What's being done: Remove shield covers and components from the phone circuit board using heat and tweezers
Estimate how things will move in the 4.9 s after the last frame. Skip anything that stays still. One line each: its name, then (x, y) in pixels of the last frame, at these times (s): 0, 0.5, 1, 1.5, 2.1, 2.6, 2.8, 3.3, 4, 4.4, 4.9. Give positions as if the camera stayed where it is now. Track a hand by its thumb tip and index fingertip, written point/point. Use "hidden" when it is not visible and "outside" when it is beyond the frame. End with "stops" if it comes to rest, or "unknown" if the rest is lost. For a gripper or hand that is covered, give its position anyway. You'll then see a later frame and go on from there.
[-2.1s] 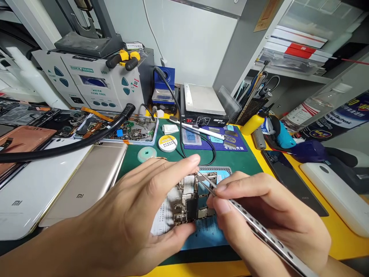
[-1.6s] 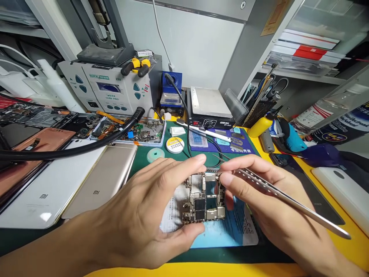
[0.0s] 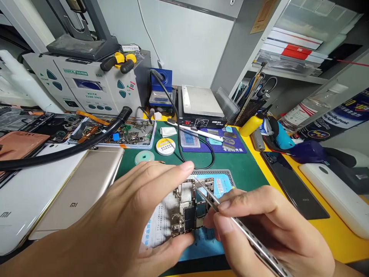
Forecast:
phone circuit board: (192, 205) (192, 205) (193, 206) (194, 207) (194, 205) (195, 207) (195, 206) (193, 204) (192, 210) (197, 181) (190, 182)
metal tweezers: (243, 229) (243, 229) (245, 230) (286, 222) (264, 183) (266, 187) (263, 186) (257, 183) (260, 184) (270, 183) (273, 199)
left hand: (177, 225)/(189, 164) (171, 223)/(186, 167) (173, 222)/(189, 169) (181, 225)/(188, 164) (178, 221)/(184, 165) (178, 217)/(183, 182) (179, 219)/(181, 182) (176, 217)/(187, 175) (170, 224)/(188, 199) (152, 192)/(165, 150) (172, 202)/(172, 155)
right hand: (216, 217)/(221, 220) (219, 214)/(223, 219) (219, 216)/(224, 222) (234, 182)/(235, 176) (213, 178)/(216, 166) (206, 195)/(216, 175) (208, 187)/(212, 173) (211, 184)/(213, 170) (215, 186)/(212, 172) (217, 184)/(218, 166) (211, 204)/(212, 170)

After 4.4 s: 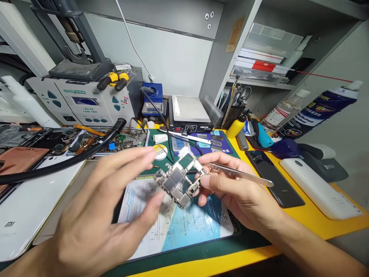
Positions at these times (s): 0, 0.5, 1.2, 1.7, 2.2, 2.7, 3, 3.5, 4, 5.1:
phone circuit board: (182, 178) (176, 178) (178, 177) (179, 179) (181, 184) (192, 200) (188, 194) (187, 189) (187, 188) (187, 185)
metal tweezers: (236, 173) (237, 185) (238, 185) (239, 184) (234, 183) (231, 186) (231, 181) (230, 179) stops
left hand: (145, 190)/(153, 153) (162, 196)/(159, 157) (164, 202)/(162, 158) (163, 202)/(165, 159) (161, 202)/(167, 163) (172, 218)/(180, 185) (172, 212)/(173, 180) (166, 207)/(169, 201) (157, 207)/(168, 207) (159, 205)/(165, 197)
right hand: (196, 178)/(200, 164) (189, 192)/(195, 168) (191, 187)/(197, 172) (192, 186)/(196, 174) (195, 180)/(197, 178) (190, 189)/(193, 180) (196, 179)/(195, 170) (199, 185)/(197, 169) (197, 184)/(196, 165) (204, 189)/(199, 165)

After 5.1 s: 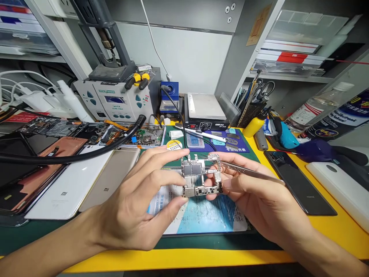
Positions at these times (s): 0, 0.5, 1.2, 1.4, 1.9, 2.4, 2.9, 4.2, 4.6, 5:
phone circuit board: (202, 176) (200, 175) (201, 175) (201, 176) (201, 177) (201, 176) (200, 178) (192, 178) stops
metal tweezers: (248, 172) (248, 171) (247, 171) (247, 171) (248, 173) (248, 174) (247, 173) (235, 171) (235, 168) (240, 149)
left hand: (176, 193)/(182, 184) (176, 189)/(184, 175) (176, 192)/(185, 176) (177, 191)/(185, 172) (175, 192)/(185, 169) (175, 192)/(186, 151) (177, 191)/(184, 156) (178, 186)/(186, 161) (177, 187)/(183, 160) (178, 192)/(183, 163)
right hand: (218, 181)/(215, 159) (218, 177)/(215, 156) (216, 178)/(215, 158) (218, 182)/(216, 160) (216, 179)/(216, 160) (213, 175)/(214, 163) (215, 175)/(213, 164) (210, 184)/(209, 162) (211, 177)/(207, 159) (221, 148)/(219, 144)

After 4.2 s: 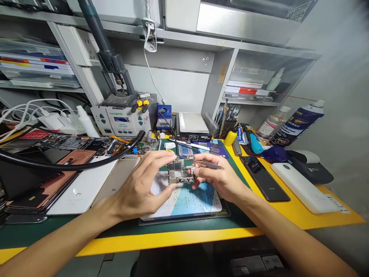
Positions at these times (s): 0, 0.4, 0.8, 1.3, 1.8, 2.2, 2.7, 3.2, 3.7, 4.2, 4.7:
metal tweezers: (208, 165) (208, 163) (212, 151) (219, 151) (213, 154) (215, 155) (224, 153) (229, 175) (224, 183) stops
left hand: (172, 180)/(176, 159) (171, 180)/(174, 158) (172, 184)/(174, 161) (171, 184)/(174, 161) (170, 184)/(175, 170) (166, 185)/(171, 179) (169, 182)/(171, 180) (169, 180)/(170, 172) (170, 180)/(171, 170) (166, 182)/(170, 170) (167, 180)/(170, 170)
right hand: (192, 173)/(192, 161) (192, 168)/(191, 159) (199, 150)/(200, 149) (216, 144)/(209, 157) (201, 156)/(210, 169) (201, 159)/(211, 172) (203, 154)/(204, 173) (209, 174)/(204, 173) (203, 182)/(196, 179) (207, 181)/(198, 177) (208, 178)/(199, 175)

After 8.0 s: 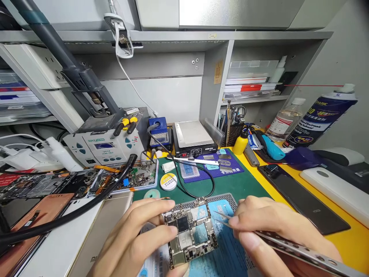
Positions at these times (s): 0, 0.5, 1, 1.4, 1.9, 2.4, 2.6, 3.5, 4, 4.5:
phone circuit board: hidden hidden (192, 236) (192, 235) (192, 231) (190, 222) (187, 232) (193, 223) (189, 225) (191, 230)
metal tweezers: (288, 246) (284, 239) (280, 241) (282, 243) (270, 233) (243, 190) (254, 213) (290, 179) (268, 184) (258, 178)
right hand: (241, 223)/(231, 232) (234, 221)/(227, 220) (231, 228)/(223, 221) (229, 226)/(218, 220) (228, 222)/(224, 225) (213, 188)/(200, 192) (218, 200)/(201, 201) (202, 232)/(202, 194) (229, 163)/(217, 161) (220, 164)/(223, 177)

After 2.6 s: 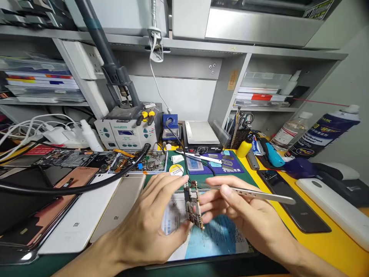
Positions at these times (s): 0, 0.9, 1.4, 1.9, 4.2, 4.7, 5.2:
metal tweezers: (248, 193) (280, 175) (262, 177) (255, 174) (251, 170) (232, 179) (225, 183)
hot air gun handpiece: (110, 62) (110, 62) (110, 62) (110, 62) outside (84, 11) (201, 97)
left hand: (183, 211)/(189, 181) (182, 210)/(190, 183) (182, 212)/(186, 183) (184, 223)/(189, 187) outside unknown
right hand: (222, 182)/(208, 183) (206, 206)/(206, 182) (233, 158)/(223, 157) (226, 159)/(225, 171) (233, 166)/(227, 186) (214, 177)/(217, 193) (207, 185)/(218, 206)

